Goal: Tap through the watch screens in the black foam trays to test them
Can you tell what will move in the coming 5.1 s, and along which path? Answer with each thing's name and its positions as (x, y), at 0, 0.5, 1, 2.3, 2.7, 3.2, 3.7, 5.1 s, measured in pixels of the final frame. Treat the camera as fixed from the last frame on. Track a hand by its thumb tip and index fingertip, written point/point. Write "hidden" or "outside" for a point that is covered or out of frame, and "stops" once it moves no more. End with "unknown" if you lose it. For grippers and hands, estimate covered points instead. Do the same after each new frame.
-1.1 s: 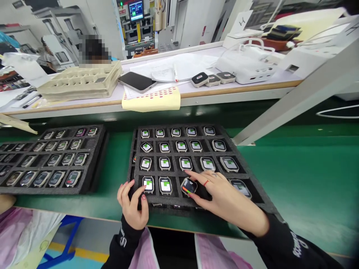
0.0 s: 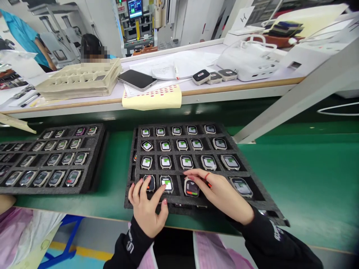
left hand: (161, 198)/(165, 186) (139, 199)/(143, 187) (143, 200)/(143, 186) (143, 197)/(140, 183) (137, 189)/(134, 176) (116, 172)/(114, 166) (117, 170)/(115, 165) (123, 148)/(122, 144)
right hand: (192, 175)/(184, 174) (171, 188)/(159, 180) (175, 192)/(160, 184) (188, 189)/(171, 181) (239, 187)/(220, 178) (244, 187)/(229, 179) (216, 184)/(215, 176) (270, 173)/(246, 163)

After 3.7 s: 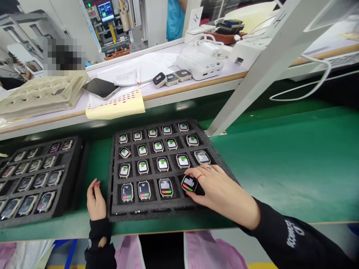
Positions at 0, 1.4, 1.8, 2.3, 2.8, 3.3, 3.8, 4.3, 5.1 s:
left hand: (96, 185)/(96, 180) (103, 160)/(102, 155) (104, 160)/(103, 156) (104, 160)/(103, 156) (105, 160)/(104, 155) (111, 161)/(110, 154) (113, 162)/(111, 153) (113, 167)/(111, 155) (117, 171)/(113, 158)
right hand: (187, 185)/(186, 177) (228, 169)/(208, 162) (214, 162)/(198, 159) (233, 182)/(213, 174) (236, 182)/(213, 172) (199, 167)/(183, 159) (184, 165)/(170, 163) (162, 170)/(153, 169) (140, 176)/(134, 173)

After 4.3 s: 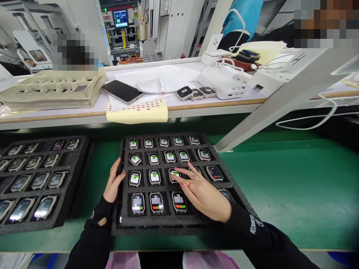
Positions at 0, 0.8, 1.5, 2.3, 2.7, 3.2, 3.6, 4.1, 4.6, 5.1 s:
black foam tray of smartwatches: (176, 177) (176, 177) (176, 177) (176, 177) (175, 177) (174, 178) (176, 188) stops
left hand: (123, 172)/(120, 158) (127, 177)/(123, 162) (125, 174)/(122, 162) (123, 174)/(121, 162) (123, 174)/(122, 163) (127, 176)/(124, 164) (122, 171)/(117, 160) (121, 163)/(125, 154) (124, 164)/(126, 155) (118, 165)/(120, 158)
right hand: (182, 183)/(169, 180) (157, 186)/(147, 182) (221, 175)/(205, 163) (158, 189)/(147, 183) (219, 176)/(213, 160) (235, 185)/(234, 163) (243, 181)/(234, 162) (225, 170)/(210, 162) (228, 167)/(211, 160) (201, 169)/(186, 163)

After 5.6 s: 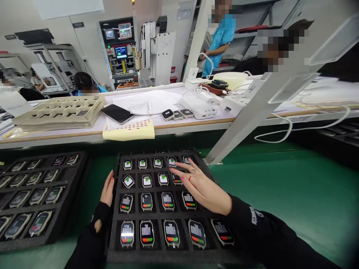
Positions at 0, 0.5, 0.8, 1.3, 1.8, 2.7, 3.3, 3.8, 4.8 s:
left hand: (112, 177)/(112, 171) (112, 172)/(113, 167) (113, 172)/(113, 167) (113, 173)/(114, 168) (114, 173)/(115, 168) (115, 173)/(116, 168) (116, 174)/(116, 168) (116, 174)/(115, 168) (123, 185)/(117, 171)
right hand: (181, 178)/(167, 173) (164, 178)/(154, 174) (166, 177)/(156, 172) (168, 177)/(157, 172) (168, 178)/(158, 177) (168, 180)/(158, 178) (148, 187)/(141, 188) (155, 179)/(145, 177) (155, 183)/(145, 179)

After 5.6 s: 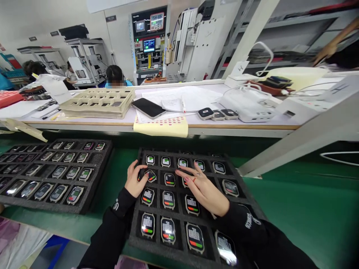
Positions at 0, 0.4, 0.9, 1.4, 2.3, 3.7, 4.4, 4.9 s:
left hand: (146, 174)/(146, 168) (152, 174)/(150, 169) (153, 171)/(154, 167) (137, 160)/(135, 155) (136, 163)/(136, 158) (137, 163)/(136, 159) stops
right hand: (186, 179)/(174, 175) (188, 175)/(175, 170) (189, 173)/(178, 168) (218, 162)/(202, 156) (231, 168)/(216, 163) (190, 165)/(180, 164) (175, 163)/(167, 165) (166, 161)/(160, 163)

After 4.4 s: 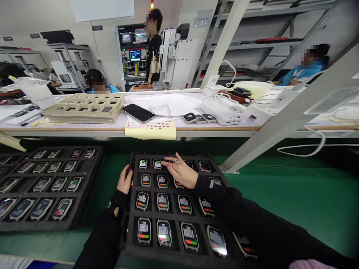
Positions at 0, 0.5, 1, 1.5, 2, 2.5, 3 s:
right hand: (167, 165)/(159, 167) (158, 164)/(152, 167) (145, 165)/(139, 166) (153, 159)/(145, 158) (209, 166)/(198, 160) (221, 168)/(210, 161) (225, 168)/(210, 163)

